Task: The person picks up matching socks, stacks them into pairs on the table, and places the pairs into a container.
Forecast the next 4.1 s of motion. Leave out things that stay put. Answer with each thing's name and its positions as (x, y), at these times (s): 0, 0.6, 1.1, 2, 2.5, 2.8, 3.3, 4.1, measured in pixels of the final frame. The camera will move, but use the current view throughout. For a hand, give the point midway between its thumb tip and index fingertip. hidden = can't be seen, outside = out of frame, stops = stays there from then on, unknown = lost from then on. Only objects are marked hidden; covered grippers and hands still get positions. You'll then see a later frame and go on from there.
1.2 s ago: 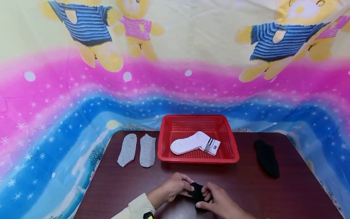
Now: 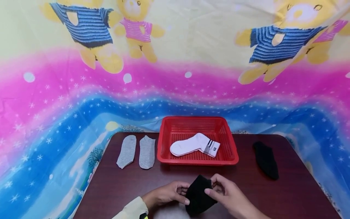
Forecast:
left hand: (194, 199) (185, 195) (186, 196) (183, 195) stops
right hand: (209, 189) (219, 189) (221, 193) (220, 192) (218, 191) (218, 190) (231, 182) (267, 171)

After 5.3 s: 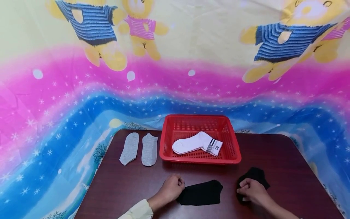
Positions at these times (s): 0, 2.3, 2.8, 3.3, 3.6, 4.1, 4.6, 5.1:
black ankle sock: (254, 181) (255, 183) (256, 182) (248, 177) (243, 176) (229, 180) (216, 182) (209, 185)
right hand: (241, 190) (263, 176) (265, 174) (265, 166) (262, 165) (249, 171) (237, 174) (231, 177)

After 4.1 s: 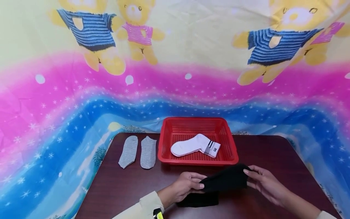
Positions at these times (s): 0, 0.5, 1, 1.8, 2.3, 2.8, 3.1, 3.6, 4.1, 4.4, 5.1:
black ankle sock: (225, 179) (214, 182) (207, 185) (200, 190) (199, 193) (199, 194) (199, 194) (200, 195) (200, 194) (201, 190) (204, 173)
left hand: (208, 183) (197, 182) (190, 185) (184, 193) (182, 196) (181, 196) (181, 195) (184, 195) (182, 196) (187, 194) (187, 170)
right hand: (246, 171) (234, 175) (228, 178) (220, 184) (220, 189) (220, 190) (219, 187) (217, 191) (218, 192) (218, 186) (223, 166)

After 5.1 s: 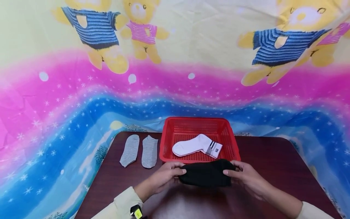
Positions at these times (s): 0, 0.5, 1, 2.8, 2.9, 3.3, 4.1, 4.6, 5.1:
black ankle sock: (206, 173) (205, 152) (205, 136) (198, 144) stops
left hand: (189, 170) (188, 149) (189, 137) unknown
right hand: (226, 167) (227, 148) (227, 130) (214, 143) (214, 143) (214, 143) (223, 147) (231, 165) (235, 167)

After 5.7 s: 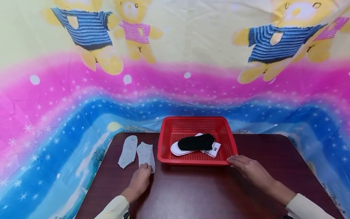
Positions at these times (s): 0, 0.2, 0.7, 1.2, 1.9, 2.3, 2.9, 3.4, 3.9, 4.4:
gray ankle sock: (146, 156) (147, 162) (153, 177) (164, 185) (169, 187) (170, 187) (172, 187) (172, 187) (178, 185) (186, 187)
left hand: (150, 173) (154, 178) (172, 190) (187, 193) (155, 178) (155, 178) (154, 180) (156, 181) (165, 182) (172, 184)
right hand: (233, 165) (233, 165) (232, 165) (231, 165) (200, 178) (186, 186) (187, 189) (189, 187) (194, 184) (201, 182)

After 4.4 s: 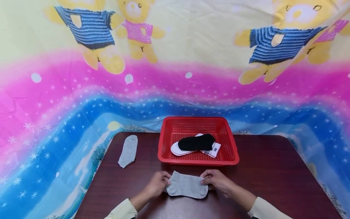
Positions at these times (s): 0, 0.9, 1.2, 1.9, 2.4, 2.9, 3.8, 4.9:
gray ankle sock: (188, 186) (200, 195) (200, 196) (201, 197) (200, 195) (200, 196) (207, 198) (206, 199)
left hand: (173, 184) (183, 193) (183, 194) (183, 197) (187, 191) (201, 191) (198, 183) (192, 195)
right hand: (202, 182) (219, 190) (220, 193) (220, 194) (213, 188) (203, 186) (207, 194) (217, 193)

